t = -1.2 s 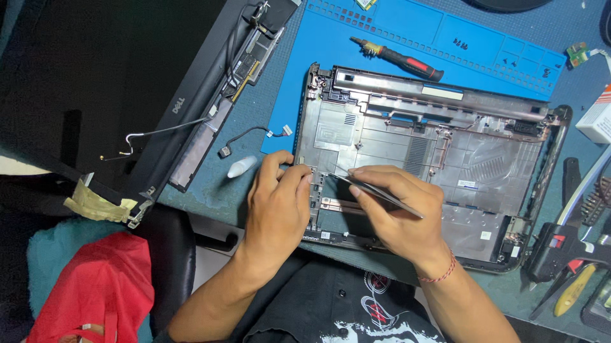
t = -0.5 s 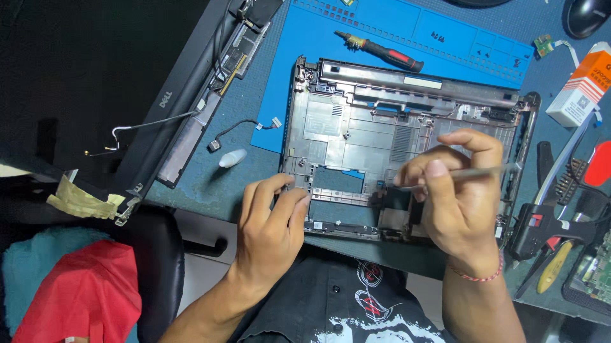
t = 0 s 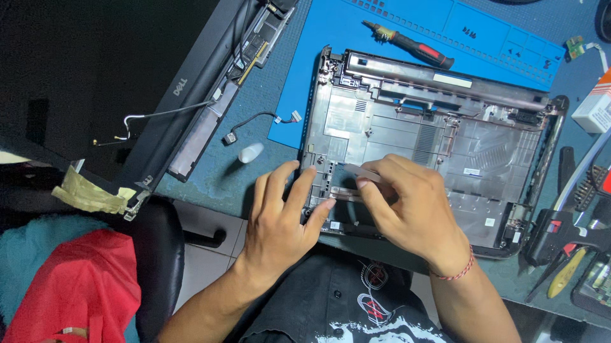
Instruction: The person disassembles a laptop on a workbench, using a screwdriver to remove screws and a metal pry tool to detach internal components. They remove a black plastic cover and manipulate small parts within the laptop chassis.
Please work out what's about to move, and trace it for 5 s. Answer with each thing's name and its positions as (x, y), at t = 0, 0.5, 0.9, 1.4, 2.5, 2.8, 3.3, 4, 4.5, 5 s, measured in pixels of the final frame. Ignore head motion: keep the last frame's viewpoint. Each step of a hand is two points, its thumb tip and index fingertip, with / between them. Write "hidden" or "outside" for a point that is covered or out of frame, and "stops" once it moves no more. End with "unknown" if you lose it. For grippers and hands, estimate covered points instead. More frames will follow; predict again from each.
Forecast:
metal tweezers: (368, 175) (404, 141) (405, 134) (344, 157) (378, 158) (374, 156) stops
small screw-mount fragment: (320, 160) (320, 160) (320, 160) (320, 160) (346, 177) stops
left hand: (330, 199)/(313, 170) (348, 215)/(321, 167) (346, 225)/(322, 169) (342, 219)/(314, 170) (340, 170)/(340, 167) stops
right hand: (364, 179)/(363, 181) (395, 139)/(371, 150) (392, 133)/(378, 155) (333, 159)/(331, 146) (351, 172)/(348, 175) (350, 173)/(344, 180) (350, 173)/(345, 184) (349, 174)/(354, 186) (350, 173)/(354, 188) (350, 169)/(357, 189)

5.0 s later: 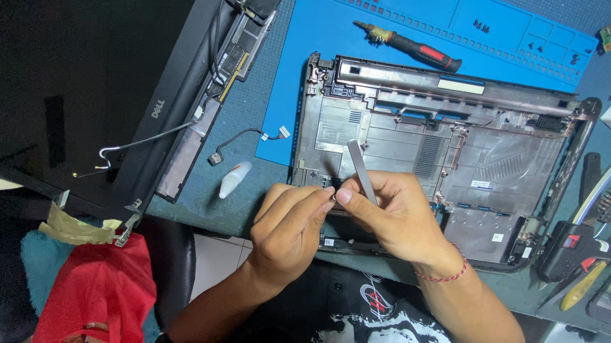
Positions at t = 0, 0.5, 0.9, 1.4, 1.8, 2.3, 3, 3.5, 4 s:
metal tweezers: (363, 174) (363, 174) (363, 180) (340, 193) (339, 186) (336, 182) (329, 184) stops
small screw-mount fragment: (333, 197) (333, 196) (328, 197) hidden hidden hidden (312, 180) hidden hidden
left hand: (326, 199)/(328, 190) (322, 199)/(326, 193) (322, 204)/(322, 193) (315, 204)/(318, 198) (313, 188)/(314, 188) (307, 181)/(311, 180) (303, 179)/(304, 178) stops
right hand: (339, 191)/(347, 213) (342, 192)/(347, 211) (331, 198)/(337, 203) (321, 204)/(328, 209) (321, 191)/(326, 198) (323, 185)/(324, 185) (323, 182)/(319, 178) (319, 180)/(314, 179) (321, 179)/(314, 177)

